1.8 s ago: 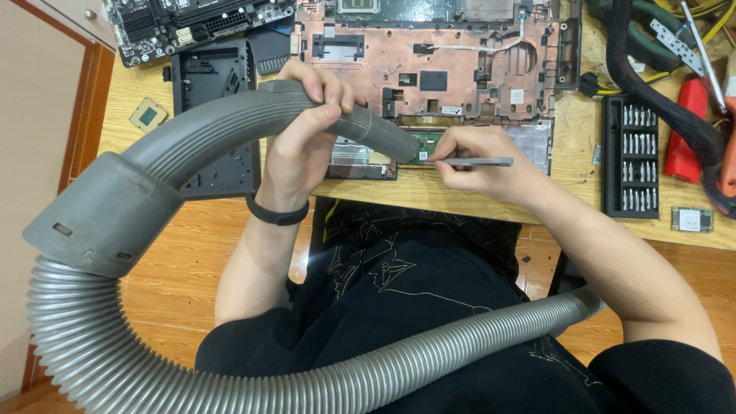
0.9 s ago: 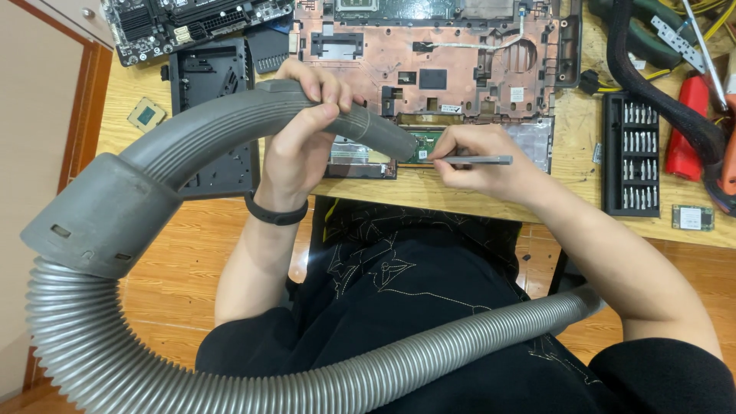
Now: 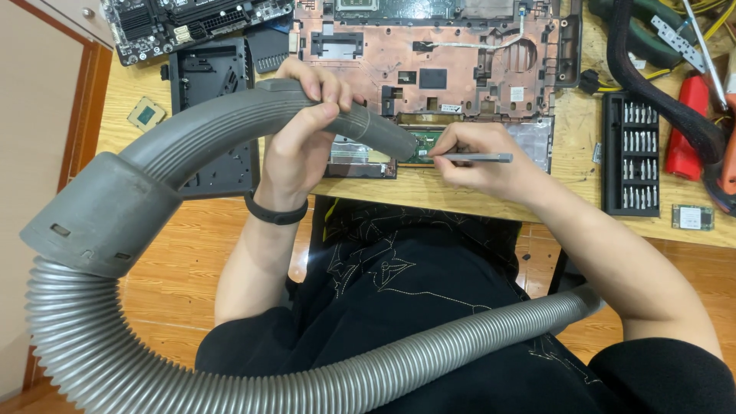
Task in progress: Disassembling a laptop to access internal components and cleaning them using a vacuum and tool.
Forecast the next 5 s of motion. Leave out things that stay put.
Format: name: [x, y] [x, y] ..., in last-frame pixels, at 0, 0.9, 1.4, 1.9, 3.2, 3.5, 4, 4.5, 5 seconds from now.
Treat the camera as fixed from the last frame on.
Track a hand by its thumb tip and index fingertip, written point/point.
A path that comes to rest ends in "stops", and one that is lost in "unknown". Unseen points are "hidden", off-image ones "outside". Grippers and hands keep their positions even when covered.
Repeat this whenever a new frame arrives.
gray vacuum hose with curved handle: [102, 214] [102, 216] [92, 230] stops
slim gray precision screwdriver: [470, 156] [469, 159] [488, 125] [441, 98] [446, 107] stops
left hand: [332, 109]/[312, 95] [331, 109]/[311, 95] [324, 110]/[303, 94] stops
right hand: [437, 166]/[437, 160] [436, 165]/[436, 159] [454, 142]/[449, 133] [426, 124]/[419, 127] [428, 132]/[423, 135] stops

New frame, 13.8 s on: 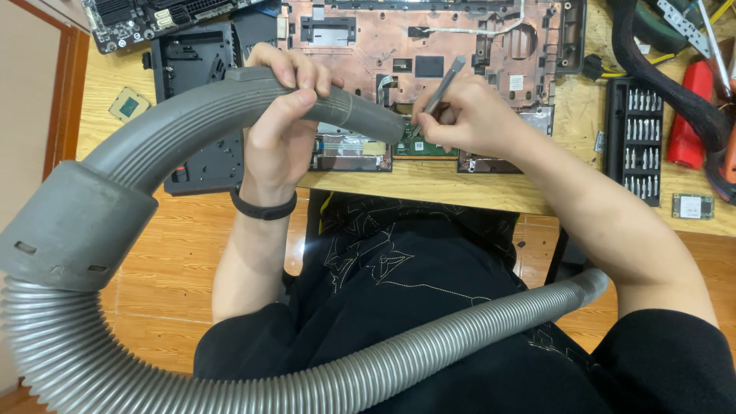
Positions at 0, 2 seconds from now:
left hand: [308, 98]/[286, 81] [308, 72]/[283, 60]

